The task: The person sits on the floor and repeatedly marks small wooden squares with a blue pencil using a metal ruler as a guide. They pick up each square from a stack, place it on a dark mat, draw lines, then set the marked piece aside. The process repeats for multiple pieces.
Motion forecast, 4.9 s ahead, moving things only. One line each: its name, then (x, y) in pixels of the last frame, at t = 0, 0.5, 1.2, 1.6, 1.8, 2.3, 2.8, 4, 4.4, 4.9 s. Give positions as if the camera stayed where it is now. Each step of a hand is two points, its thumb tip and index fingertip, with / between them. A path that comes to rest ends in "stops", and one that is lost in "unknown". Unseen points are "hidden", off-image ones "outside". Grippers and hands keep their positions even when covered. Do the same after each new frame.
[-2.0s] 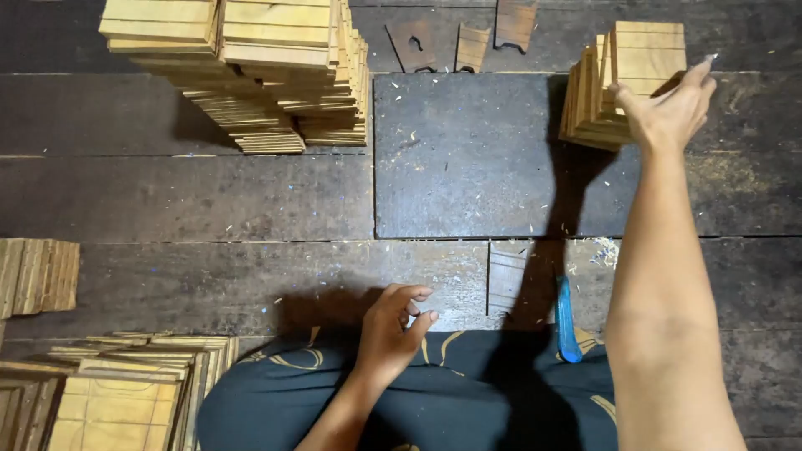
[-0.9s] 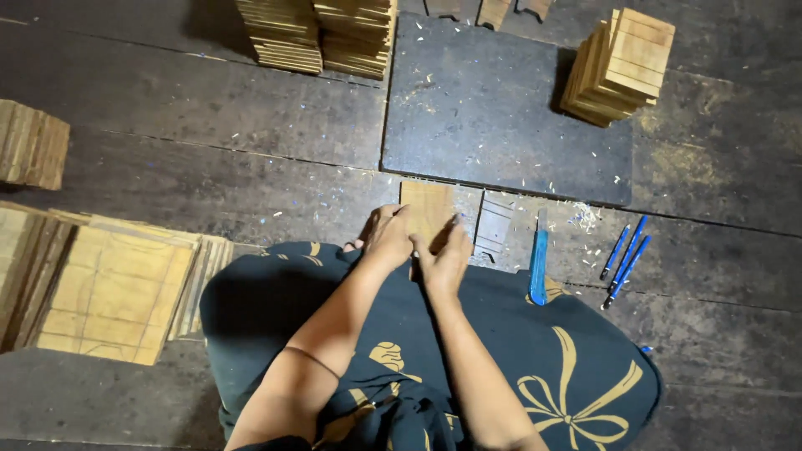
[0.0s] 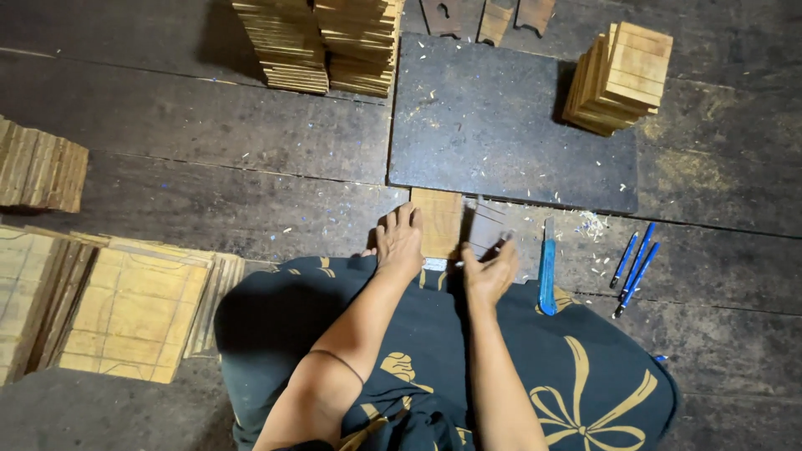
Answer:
gray notched template: (486, 229) (437, 230) stops
short blue pencil: (504, 239) (462, 238) (462, 234) (460, 230) (461, 229) (460, 227) (460, 229) hidden (468, 239) (459, 205)
left hand: (422, 263)/(416, 212) (423, 263)/(419, 211) (434, 267)/(430, 214) (425, 256)/(425, 212) (421, 255)/(426, 211) (424, 255)/(427, 212) (425, 255)/(428, 213) (428, 254)/(434, 215) (436, 249)/(436, 212) (435, 251)/(436, 215)
right hand: (465, 249)/(507, 239) (426, 265)/(463, 238) (437, 259)/(462, 231) (443, 259)/(463, 230) (444, 255)/(464, 228) (445, 253)/(461, 228) (450, 257)/(462, 229) (469, 220)/(458, 220) (472, 243)/(467, 236) (468, 215)/(459, 211)

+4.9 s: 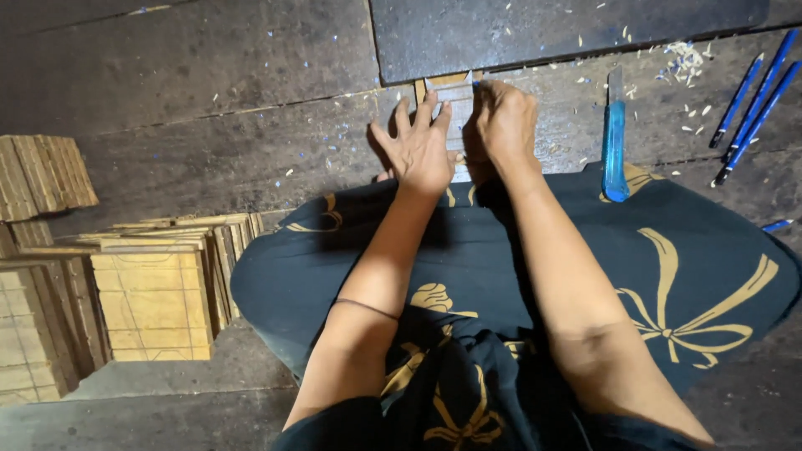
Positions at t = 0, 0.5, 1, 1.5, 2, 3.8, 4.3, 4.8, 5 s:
short blue pencil: (477, 85) (476, 175) hidden hidden hidden hidden hidden hidden (489, 104)
left hand: (455, 156)/(447, 108) (448, 134)/(443, 102) (429, 92)/(438, 22) (427, 84)/outside (424, 73)/outside (453, 162)/(440, 122) (418, 158)/(426, 118) (449, 156)/(448, 143) (450, 152)/(446, 109)
right hand: (491, 96)/(479, 93) (487, 194)/(483, 170) (429, 165)/(430, 125) (419, 119)/(422, 113) (444, 193)/(443, 180) (452, 81)/(453, 86) (488, 70)/(478, 74) (468, 88)/(476, 88) (491, 120)/(490, 109)

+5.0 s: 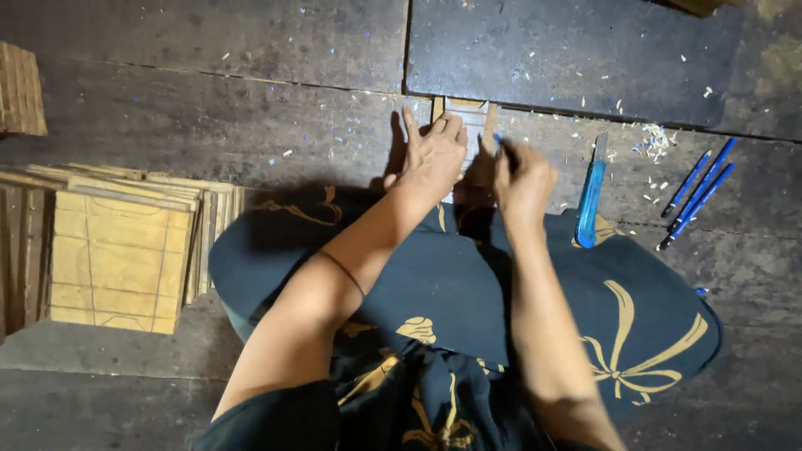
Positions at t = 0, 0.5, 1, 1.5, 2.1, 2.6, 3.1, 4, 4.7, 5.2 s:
small wooden square: (462, 140) (462, 140) (462, 140) (462, 140) (462, 140) (459, 149) (467, 176) (112, 256) (114, 276) (114, 276)
gray notched template: (466, 143) (466, 151) (466, 146) (467, 148) (468, 152) (541, 164) (528, 169) (526, 167) (550, 163) (550, 163)
short blue pencil: (500, 142) (454, 190) (452, 197) (456, 186) (497, 161) (562, 178) (565, 177) (560, 173) outside (715, 96)
left hand: (452, 176)/(458, 136) (436, 171)/(450, 148) (415, 208)/(443, 140) (420, 210)/(442, 145) (452, 157)/(461, 135) (479, 173)/(456, 116) (473, 237)/(438, 125) (183, 294)/(137, 257) (431, 228)/(436, 195) (439, 204)/(436, 168)
right hand: (500, 156)/(500, 146) (459, 205)/(459, 194) (456, 208)/(454, 196) (450, 198)/(457, 196) (474, 186)/(487, 166) (503, 181)/(561, 170) (505, 178)/(559, 174) (504, 180)/(559, 174) outside (670, 55)/(674, 68)

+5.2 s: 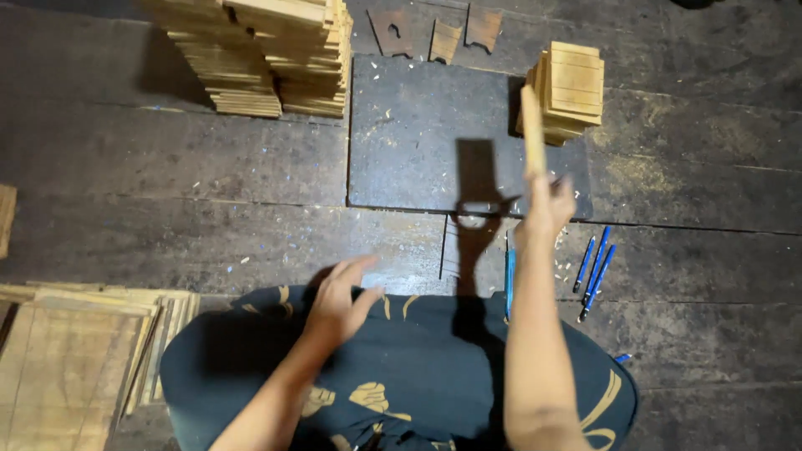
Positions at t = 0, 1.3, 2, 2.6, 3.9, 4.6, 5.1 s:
small wooden square: (533, 135) (396, 244) stops
gray notched template: (462, 248) (464, 247) (396, 248) stops
short blue pencil: (573, 194) (494, 257) (431, 254) (427, 250) hidden hidden (420, 215)
left hand: (381, 288)/(376, 258) (392, 286)/(382, 230) (379, 263)/(378, 236) (390, 266)/(385, 234) (398, 270)/(396, 232) stops
right hand: (535, 169)/(543, 177) (446, 268)/(490, 254) (395, 279)/(427, 251) (406, 272)/(423, 249) (421, 285)/(414, 286) (428, 236)/(423, 228) (434, 231)/(425, 223)

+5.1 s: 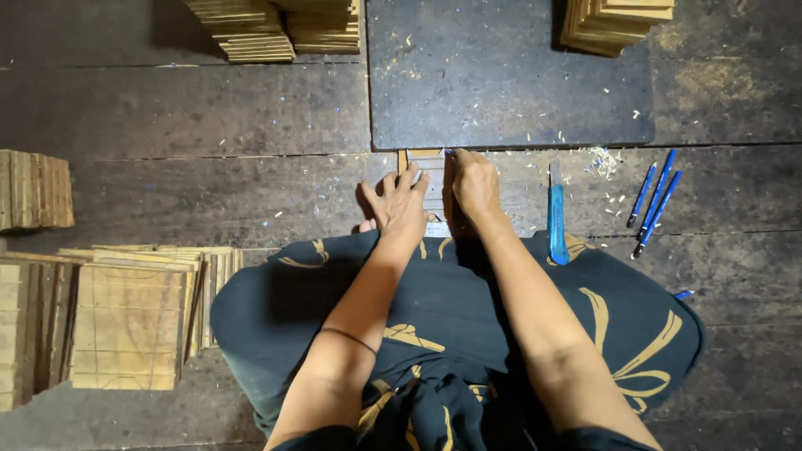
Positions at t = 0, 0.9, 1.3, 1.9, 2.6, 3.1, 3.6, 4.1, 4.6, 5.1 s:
left hand: (429, 213)/(423, 174) (421, 169)/(428, 122) (409, 153)/(438, 80) (419, 168)/(441, 73) (421, 171)/(430, 78) (420, 169)/(383, 98) (412, 166)/(379, 97) (400, 171)/(381, 95) (413, 171)/(380, 96) (417, 171)/(379, 95)
right hand: (466, 169)/(456, 161) (415, 215)/(412, 197) (402, 182)/(401, 171) (425, 257)/(419, 250) (416, 232)/(414, 231) (448, 164)/(443, 159) (424, 154)/(421, 157) (441, 157)/(431, 155) (453, 152)/(451, 156) (459, 179)/(454, 178)

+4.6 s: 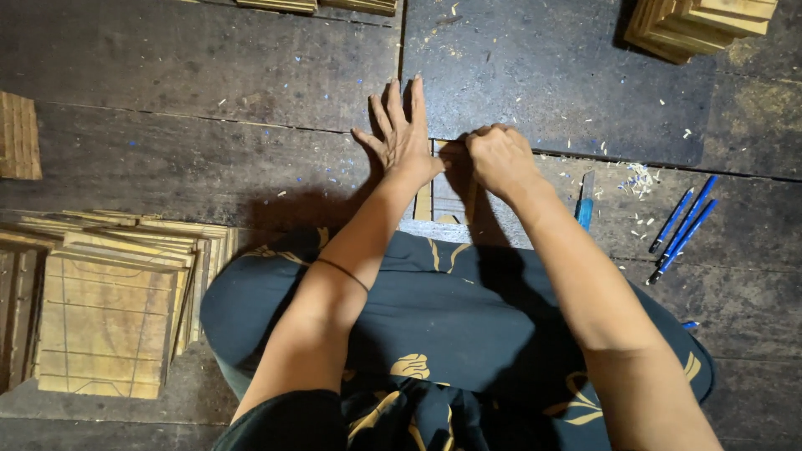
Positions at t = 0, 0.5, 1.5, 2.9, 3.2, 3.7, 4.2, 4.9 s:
small wooden square: (446, 182) (446, 182) (446, 182) (446, 182) (446, 179) (463, 205) (101, 318) (90, 315)
gray notched template: (450, 183) (451, 181) (451, 179) (481, 188) (538, 193) stops
left hand: (437, 168)/(413, 77) (442, 169)/(412, 77) (443, 166)/(412, 77) (443, 163)/(398, 102) (489, 210)/(454, 145) (475, 302)/(411, 193) (174, 372)/(63, 357) (158, 363)/(86, 332)
right hand: (484, 153)/(481, 156) (490, 188)/(484, 185) (444, 255)/(437, 234) (463, 213)/(512, 189) (507, 207)/(564, 209) (514, 200)/(567, 209) (521, 197)/(572, 208) (513, 201)/(562, 209)

